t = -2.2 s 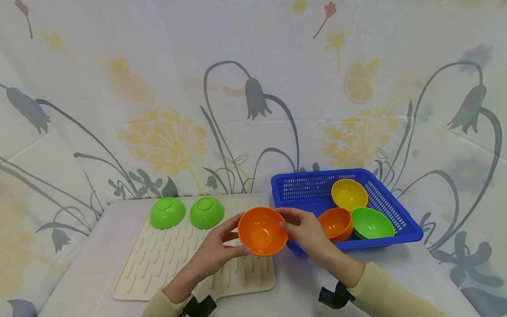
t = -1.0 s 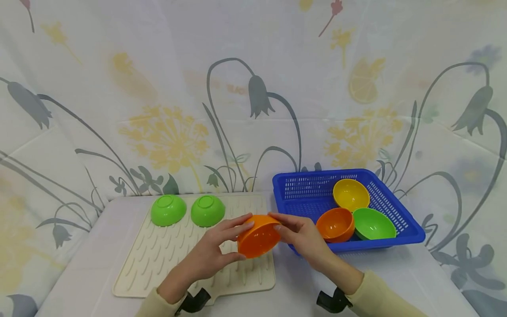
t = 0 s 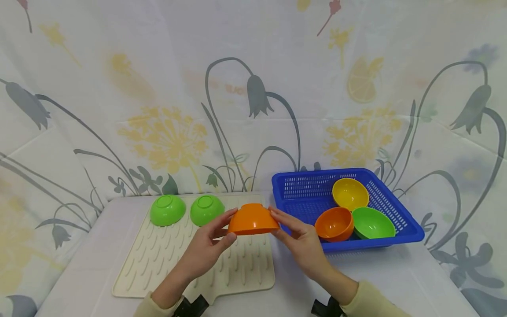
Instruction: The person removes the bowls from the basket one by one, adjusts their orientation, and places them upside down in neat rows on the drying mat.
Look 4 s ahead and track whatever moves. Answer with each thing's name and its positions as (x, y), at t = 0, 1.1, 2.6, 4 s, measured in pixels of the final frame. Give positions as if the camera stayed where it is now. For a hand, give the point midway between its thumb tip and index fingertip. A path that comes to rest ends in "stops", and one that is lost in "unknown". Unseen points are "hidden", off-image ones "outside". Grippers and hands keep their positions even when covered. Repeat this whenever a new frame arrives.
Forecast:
orange plastic bowl: (253, 220) (249, 228) (240, 215) (244, 212)
left hand: (240, 220) (241, 227) (237, 212) (241, 210)
right hand: (273, 219) (267, 221) (254, 213) (256, 209)

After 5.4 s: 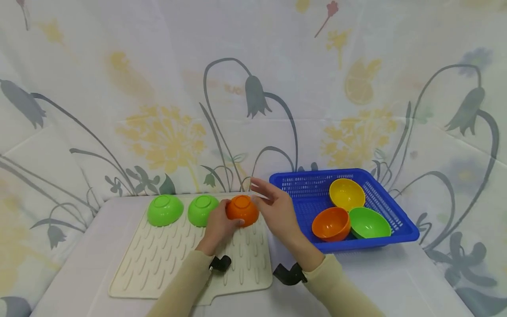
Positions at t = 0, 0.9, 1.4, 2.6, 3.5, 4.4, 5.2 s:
orange plastic bowl: (331, 225) (331, 225) (331, 225) (334, 226) (330, 214) (295, 219) (273, 233)
left hand: (240, 210) (239, 210) (239, 211) (238, 210) (235, 205) (260, 220) (264, 228)
right hand: (254, 188) (305, 187) (328, 204) (338, 212) (336, 198) (306, 204) (287, 217)

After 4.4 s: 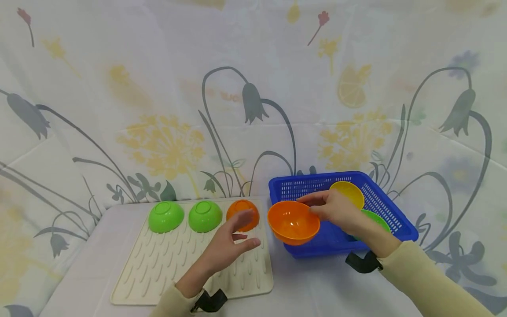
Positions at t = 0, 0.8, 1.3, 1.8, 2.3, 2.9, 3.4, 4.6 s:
orange plastic bowl: (294, 222) (272, 236) (267, 239) (263, 243) (262, 239) (256, 234) (254, 233) (251, 232)
left hand: (259, 223) (263, 231) (259, 234) (255, 240) (248, 237) (244, 231) (242, 226) (243, 231)
right hand: (305, 207) (286, 220) (283, 223) (277, 219) (279, 223) (275, 228) (273, 235) (269, 228)

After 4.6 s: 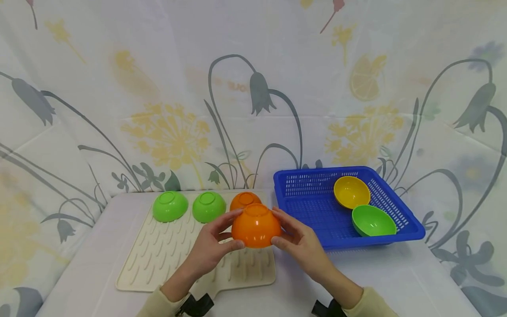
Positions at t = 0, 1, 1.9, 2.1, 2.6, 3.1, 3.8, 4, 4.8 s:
orange plastic bowl: (256, 226) (237, 237) (196, 239) (186, 240) (164, 238) (159, 240) stops
left hand: (247, 224) (231, 235) (189, 239) (180, 239) (159, 239) (159, 234) stops
right hand: (273, 223) (251, 234) (211, 234) (202, 235) (182, 237) (176, 244) (178, 244) (180, 242) (209, 214)

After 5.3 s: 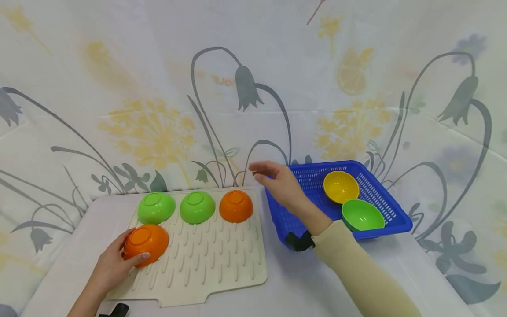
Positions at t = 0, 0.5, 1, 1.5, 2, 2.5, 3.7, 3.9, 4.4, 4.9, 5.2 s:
yellow plastic bowl: (341, 188) (341, 188) (341, 188) (339, 188) (337, 189) (336, 181) (310, 203) (301, 213) (278, 234) (257, 238) (252, 237)
right hand: (254, 171) (320, 147) (348, 167) (345, 173) (347, 175) (350, 170) (319, 188) (310, 195) (287, 213) (270, 218) (267, 218)

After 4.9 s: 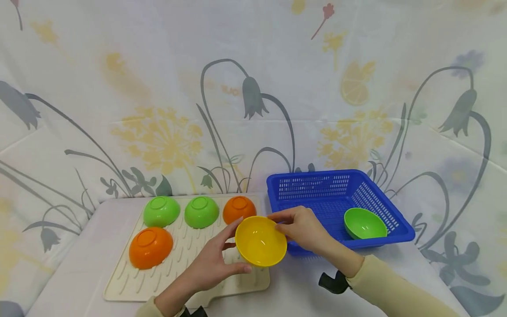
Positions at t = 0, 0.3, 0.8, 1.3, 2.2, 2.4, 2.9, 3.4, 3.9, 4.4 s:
yellow plastic bowl: (261, 241) (256, 241) (255, 243) (254, 248) (250, 231) (249, 230) (251, 226) (250, 224) (244, 231) (237, 235)
left hand: (252, 238) (249, 236) (248, 240) (247, 245) (236, 231) (235, 232) (238, 234) (235, 225) (237, 227) (233, 230)
right hand: (273, 222) (270, 222) (269, 223) (268, 226) (269, 219) (269, 217) (267, 216) (266, 219) (257, 229) (254, 234)

